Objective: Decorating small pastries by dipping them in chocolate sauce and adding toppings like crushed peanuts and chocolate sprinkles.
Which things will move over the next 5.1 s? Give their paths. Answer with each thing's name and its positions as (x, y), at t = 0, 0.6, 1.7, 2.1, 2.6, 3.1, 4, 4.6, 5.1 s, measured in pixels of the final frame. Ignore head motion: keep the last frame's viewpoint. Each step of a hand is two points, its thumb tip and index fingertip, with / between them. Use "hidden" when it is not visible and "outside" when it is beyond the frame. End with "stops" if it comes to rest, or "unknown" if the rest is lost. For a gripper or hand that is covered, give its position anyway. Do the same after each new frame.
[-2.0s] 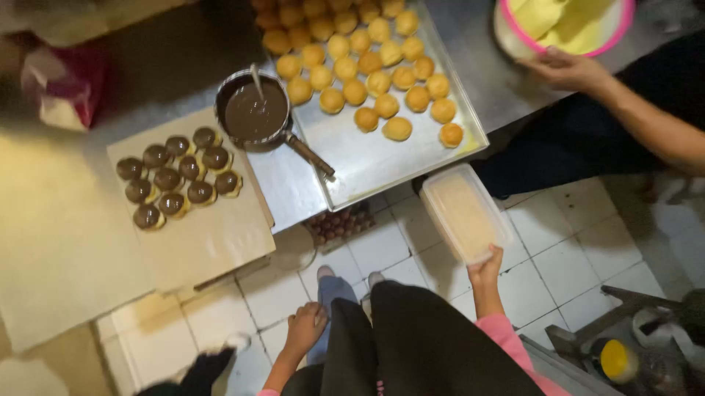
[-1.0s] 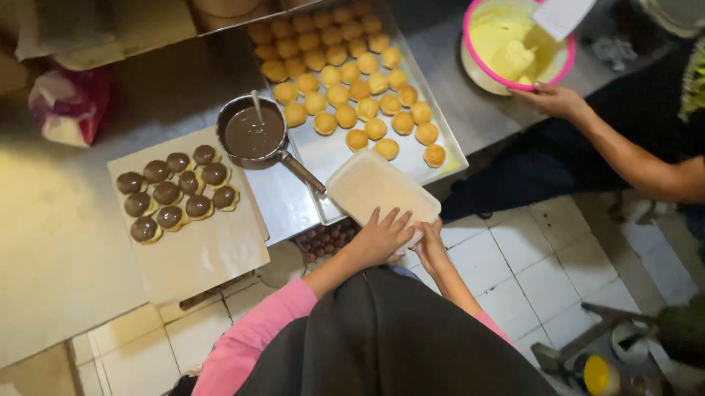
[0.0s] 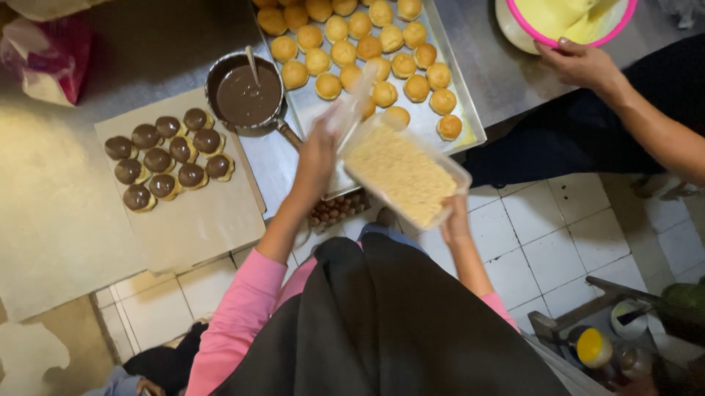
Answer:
clear plastic tub of crushed peanuts: (405, 174) (508, 125) (353, 184) (216, 223) (13, 312) (14, 304) outside stops
translucent rectangular plastic lid: (350, 108) (370, 199) (317, 157) stops
left hand: (333, 129)/(336, 106) (311, 221)/(321, 209) (295, 197)/(285, 167) (182, 258)/(177, 225) (37, 342)/(23, 322) (55, 337)/(42, 328) (20, 293)/(43, 286) (1, 280)/outside outside
right hand: (446, 198)/(450, 175) (540, 178)/(538, 148) (405, 151)/(382, 132) (268, 155)/(276, 151) (76, 280)/(42, 273) (50, 275)/(64, 280) (54, 208)/(62, 214) (117, 178)/(119, 180) (93, 168)/(100, 175)

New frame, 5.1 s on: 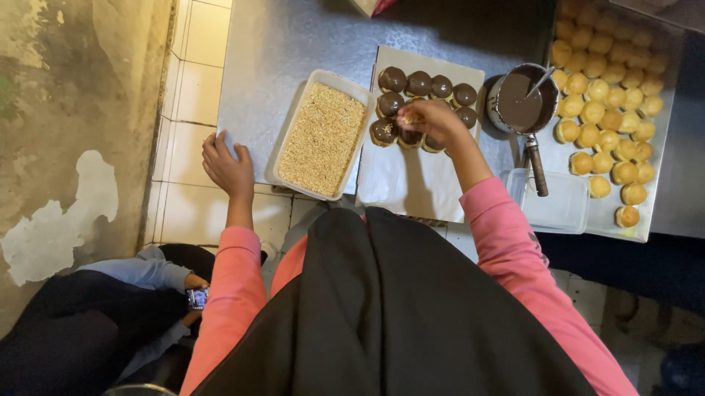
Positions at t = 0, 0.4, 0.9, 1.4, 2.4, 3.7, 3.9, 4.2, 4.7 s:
right hand: (407, 106)/(401, 114) (406, 94)/(402, 98) (410, 85)/(405, 86) (410, 76)/(407, 76) (438, 72)/(435, 74) (439, 104)/(437, 101) (439, 109)/(434, 107) (432, 124)/(426, 123) (444, 123)/(440, 120)

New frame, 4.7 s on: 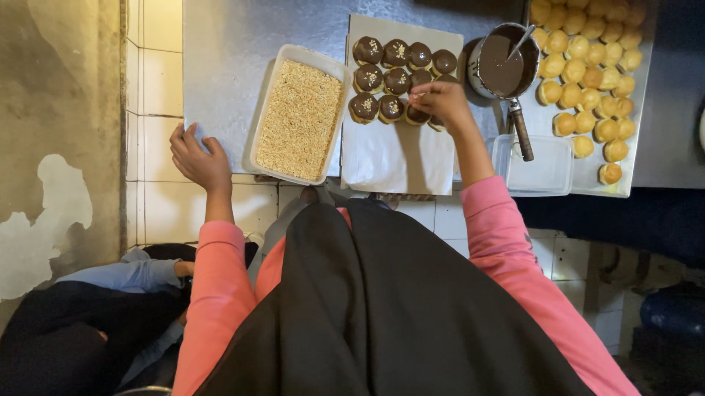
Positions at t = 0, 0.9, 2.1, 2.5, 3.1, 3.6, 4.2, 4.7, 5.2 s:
right hand: (419, 95)/(415, 92) (434, 95)/(434, 87) (310, 126)/(303, 112) (301, 92)/(294, 101) (325, 103)/(320, 117) (450, 100)/(448, 103) (466, 104)/(461, 105) (475, 75)/(469, 76) (469, 81)/(464, 80)

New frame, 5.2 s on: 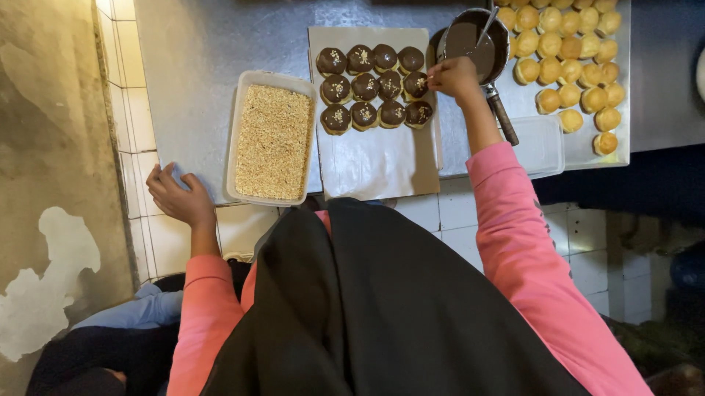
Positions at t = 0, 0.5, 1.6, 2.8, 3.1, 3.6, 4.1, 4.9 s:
right hand: (433, 74)/(428, 74) (430, 41)/(426, 42) (400, 42)/(398, 39) (271, 142)/(263, 136) (318, 95)/(311, 96) (377, 77)/(375, 72) (394, 92)/(390, 89) (374, 99)/(366, 96)

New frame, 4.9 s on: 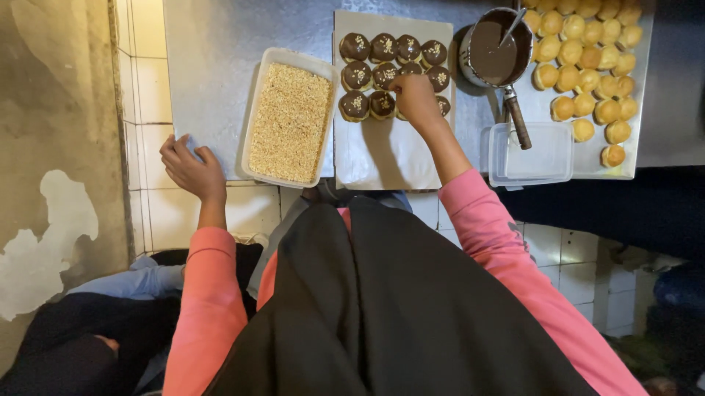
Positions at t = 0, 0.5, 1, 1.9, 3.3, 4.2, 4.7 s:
clear plastic tub of crushed peanuts: (289, 119) (289, 119) (289, 119) (289, 119) (289, 119) (244, 116) (335, 129)
translucent rectangular plastic lid: (530, 153) (530, 153) (530, 153) (551, 149) (274, 86) (252, 112) (364, 132)
left hand: (197, 151)/(188, 138) (198, 150)/(189, 136) (203, 145)/(193, 132) (287, 164)/(255, 154) (232, 66)/(231, 38) (203, 122)/(207, 119) (296, 142)/(269, 122)
right hand: (398, 88)/(390, 84) (341, 97)/(329, 82) (313, 153)/(286, 136) (511, 168)/(498, 169) (305, 88)/(323, 62) (272, 113)/(288, 102) (368, 139)/(366, 114)

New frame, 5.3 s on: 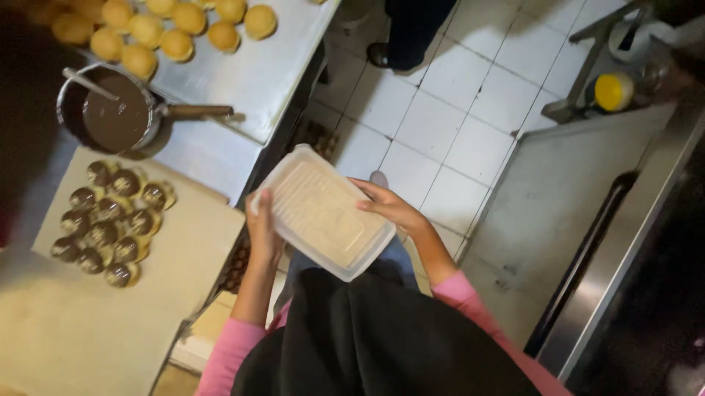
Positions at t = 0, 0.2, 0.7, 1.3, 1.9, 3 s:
clear plastic tub of crushed peanuts: (321, 215) (363, 173) (435, 147) (413, 83) (414, 77) hidden
translucent rectangular plastic lid: (321, 212) (367, 166) (436, 137) (408, 59) (407, 59) hidden
left hand: (263, 193)/(267, 190) (316, 139)/(320, 142) (312, 59)/(315, 53) (306, 51)/(310, 44) (317, 83)/(320, 75) (343, 311)/(346, 312)
right hand: (356, 204)/(348, 180) (412, 186)/(410, 168) (465, 150)/(461, 145) outside outside (341, 41)/(330, 47)

